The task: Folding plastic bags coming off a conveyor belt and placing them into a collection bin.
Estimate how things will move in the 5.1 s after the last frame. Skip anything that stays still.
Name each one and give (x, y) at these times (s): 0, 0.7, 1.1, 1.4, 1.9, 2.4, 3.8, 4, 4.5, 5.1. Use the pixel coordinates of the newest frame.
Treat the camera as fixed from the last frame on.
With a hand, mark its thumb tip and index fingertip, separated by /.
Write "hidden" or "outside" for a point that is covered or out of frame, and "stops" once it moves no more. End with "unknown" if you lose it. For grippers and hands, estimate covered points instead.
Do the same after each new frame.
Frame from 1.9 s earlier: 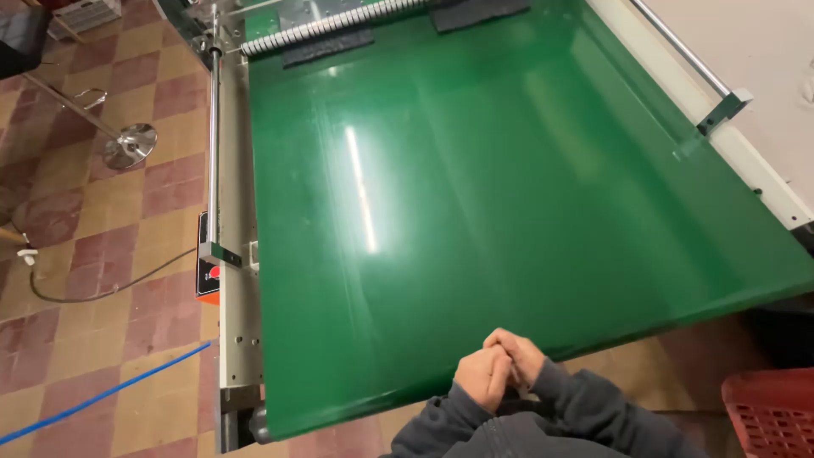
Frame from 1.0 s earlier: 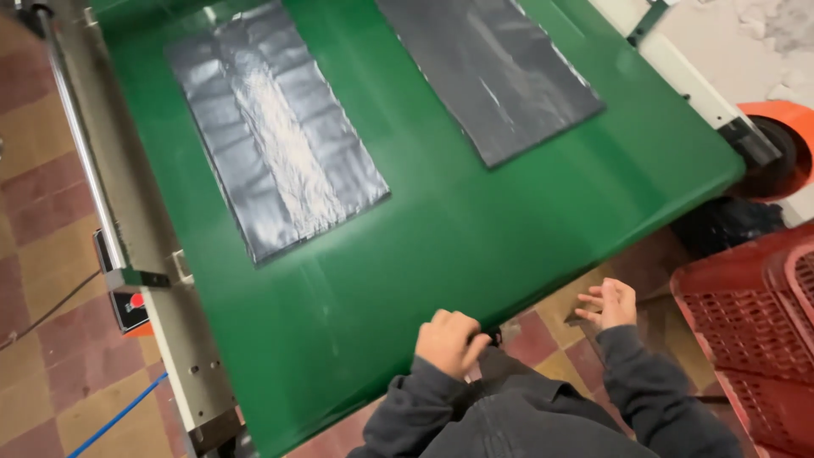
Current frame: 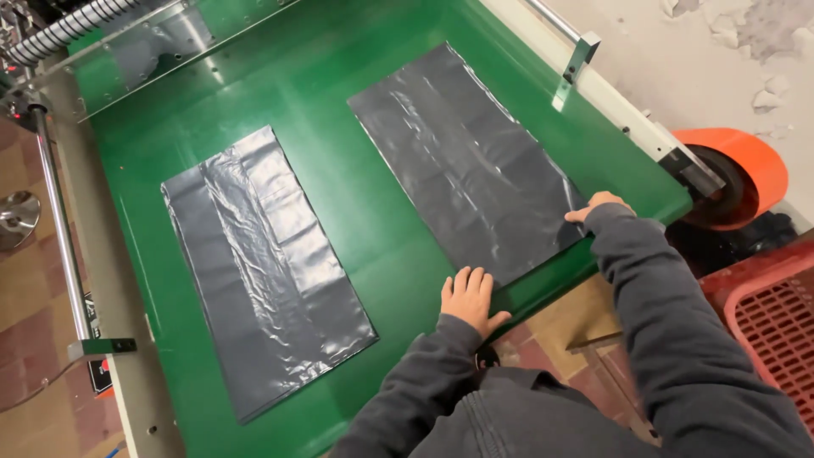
dark gray plastic bag: (468, 165) (510, 87) (483, 138) (474, 120) (466, 114) (470, 135) (489, 188) (486, 205) (466, 230) (493, 223)
left hand: (506, 316)/(487, 276) (434, 268)/(434, 258) (397, 149)/(386, 147) (400, 138)/(379, 131) (369, 194)/(411, 185) (408, 218)/(383, 202) (483, 252)/(473, 247) (469, 305)/(453, 285) (481, 330)/(466, 315) (451, 231)/(450, 239)
right hand: (568, 218)/(595, 207) (620, 198)/(584, 192) (501, 99)/(501, 103) (487, 106)/(486, 71) (541, 145)/(530, 136) (531, 181)/(523, 162) (476, 271)/(455, 256) (475, 275)/(450, 260) (522, 229)/(499, 203) (516, 239)/(508, 246)

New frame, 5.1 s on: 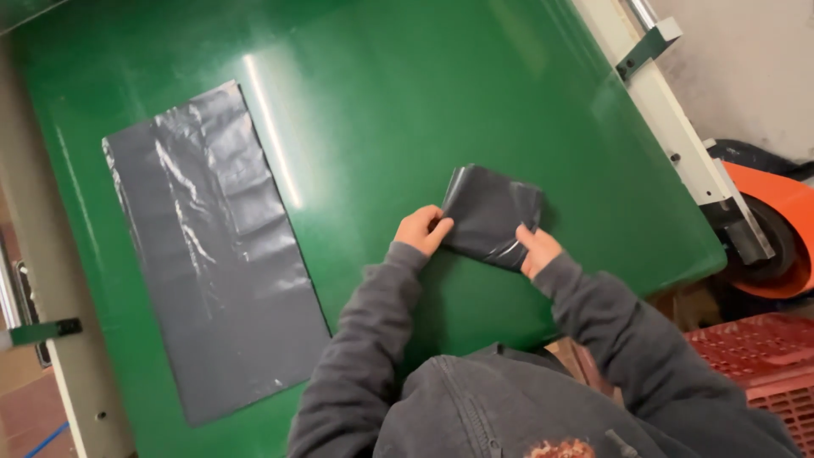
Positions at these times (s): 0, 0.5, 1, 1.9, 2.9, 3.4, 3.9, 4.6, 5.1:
dark gray plastic bag: (491, 216) (499, 227) (499, 227) (499, 227) (499, 227) (499, 227) (523, 260) (517, 257) (473, 222)
dark gray plastic bag: (216, 252) (216, 252) (268, 244) (312, 259) (323, 265) (311, 264) (301, 348) (258, 388) (303, 277)
left hand: (445, 217)/(444, 225) (360, 350)/(317, 306) (318, 342)/(309, 335) (269, 369)/(266, 355) (204, 290)/(249, 267) (269, 322)/(266, 305) (284, 379)/(265, 371) (234, 420)/(216, 404) (314, 318)/(312, 320)
right hand: (513, 231)/(504, 236) (397, 341)/(382, 295) (346, 353)/(323, 322) (391, 297)/(387, 286) (365, 235)/(348, 229) (408, 263)/(403, 227) (514, 293)/(496, 261) (552, 230)/(543, 201) (479, 195)/(469, 184)

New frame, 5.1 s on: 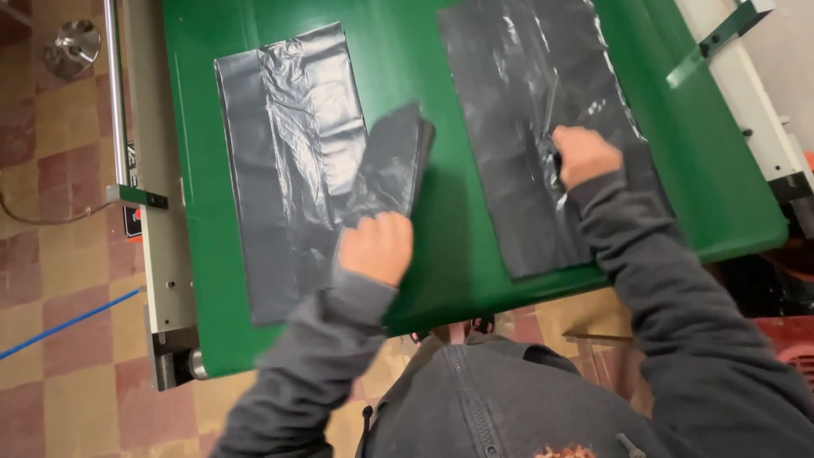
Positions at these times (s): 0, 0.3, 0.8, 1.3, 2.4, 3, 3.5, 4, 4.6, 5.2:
dark gray plastic bag: (566, 163) (585, 149) (585, 149) (585, 149) hidden hidden hidden hidden hidden hidden
dark gray plastic bag: (385, 191) (422, 231) (438, 256) (447, 218) (608, 167) stops
dark gray plastic bag: (293, 172) (293, 172) (293, 172) (293, 172) (293, 172) (292, 230) (340, 184) (358, 145) (346, 199) (403, 218)
left hand: (391, 232)/(390, 233) (445, 282)/(442, 282) (426, 243)/(437, 259) (416, 220)/(404, 224) (444, 263)/(411, 228) (388, 318)/(381, 299) (299, 200)/(297, 197) (322, 152)/(299, 146) (286, 241)/(296, 222) (375, 226)/(392, 244)
right hand: (565, 146)/(557, 133) (494, 249)/(469, 219) (469, 290)/(451, 280) (481, 226)/(487, 229) (515, 204)/(519, 180) (408, 308)/(385, 285) (445, 161)/(449, 148) (407, 109)/(406, 93) (440, 208)/(426, 203) (429, 278)/(408, 270)

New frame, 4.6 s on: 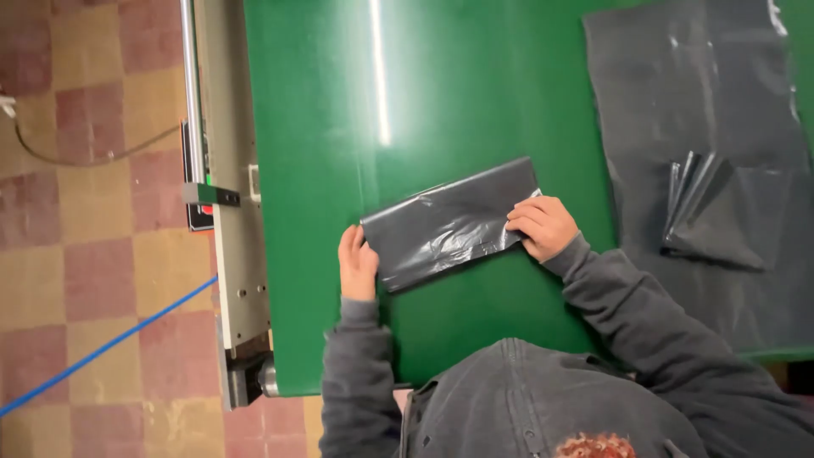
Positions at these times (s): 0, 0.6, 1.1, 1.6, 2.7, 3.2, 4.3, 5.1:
dark gray plastic bag: (452, 225) (492, 241) (535, 217) (723, 166) (543, 211) (465, 232) (465, 232) (493, 280)
dark gray plastic bag: (706, 172) (706, 172) (706, 172) (706, 172) (706, 172) (678, 154) (609, 175) (770, 202)
left hand: (358, 247)/(363, 226) (449, 239)/(462, 258) (494, 200)/(486, 192) (661, 159)/(634, 150) (516, 205)/(498, 185) (654, 342)/(651, 279) (608, 169)/(588, 145) (462, 284)/(449, 259)
right hand: (523, 229)/(510, 224) (493, 294)/(473, 285) (532, 225)/(531, 232) (755, 156)/(768, 159) (760, 247)/outside (774, 236)/(799, 220) (646, 98)/(653, 79) outside

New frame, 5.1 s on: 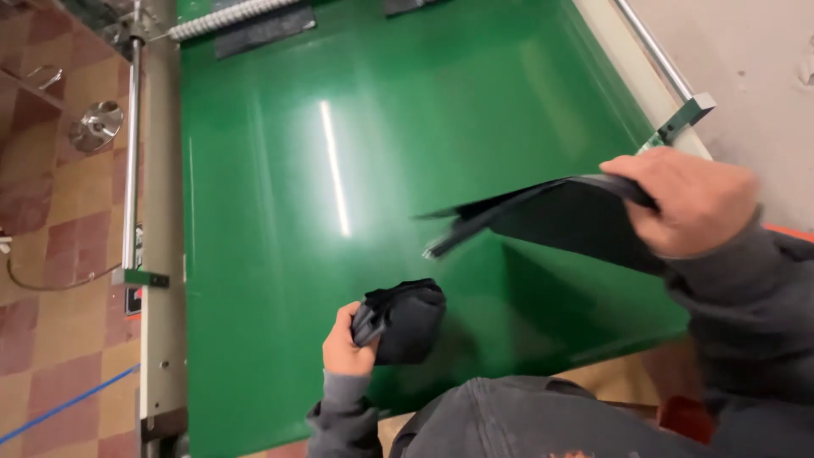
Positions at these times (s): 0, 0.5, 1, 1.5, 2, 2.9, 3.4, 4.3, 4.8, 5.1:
dark gray plastic bag: (401, 322) (391, 397) (399, 304) (378, 283) (378, 283) (378, 283) (378, 283) hidden hidden hidden
dark gray plastic bag: (560, 223) (536, 297) (527, 230) (522, 245) (530, 271) (582, 300) (587, 299) (409, 294) (460, 299) (570, 308)
left hand: (375, 329)/(360, 306) (346, 416)/(354, 383) (376, 295)/(377, 271) (507, 297)/(518, 273) (458, 266)/(448, 247) (538, 343)/(530, 340) (544, 270)/(533, 265) (411, 271)/(389, 247) (449, 290)/(448, 269) (545, 318)/(529, 268)
right hand: (621, 189)/(608, 162) (589, 231)/(567, 206) (553, 145)/(550, 133) (569, 190)/(567, 185) (594, 311)/(582, 295) (552, 353)/(539, 326) (604, 326)/(603, 318) (437, 297)/(445, 275) (466, 297)/(474, 248) (585, 329)/(618, 305)

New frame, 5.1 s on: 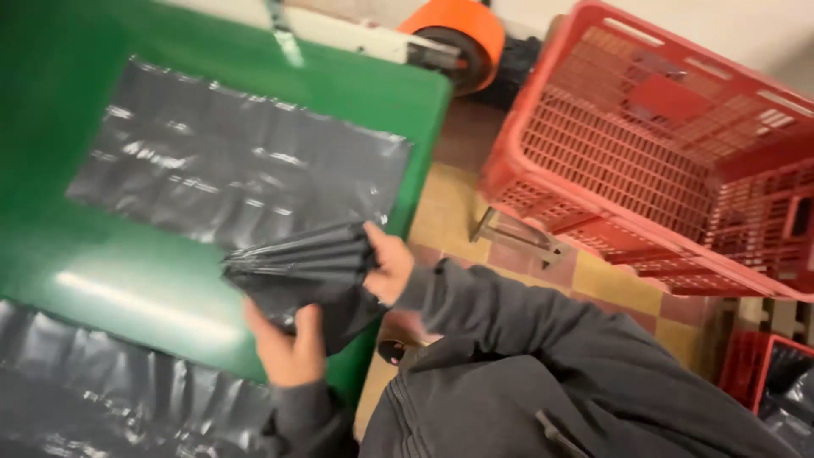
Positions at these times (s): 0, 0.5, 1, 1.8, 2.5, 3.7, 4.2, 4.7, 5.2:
dark gray plastic bag: (309, 282) (534, 152) (518, 165) hidden hidden hidden hidden hidden hidden
dark gray plastic bag: (242, 159) (242, 159) (242, 159) (166, 297) (103, 296) outside outside outside (95, 432)
left hand: (308, 309)/(256, 291) (353, 332)/(351, 327) (340, 349)/(311, 338) (380, 319)/(332, 317) (114, 313)/(109, 320) (92, 368)/(141, 312) (93, 371)/(152, 313) (225, 364)/(160, 360) outside
right hand: (350, 270)/(342, 231) (556, 141)/(565, 125) (555, 140)/(559, 118) (362, 184)/(367, 152) (158, 142)/(180, 163) (135, 185)/(129, 183) (142, 200)/(124, 194) (258, 252)/(224, 244) (310, 319)/(277, 331)

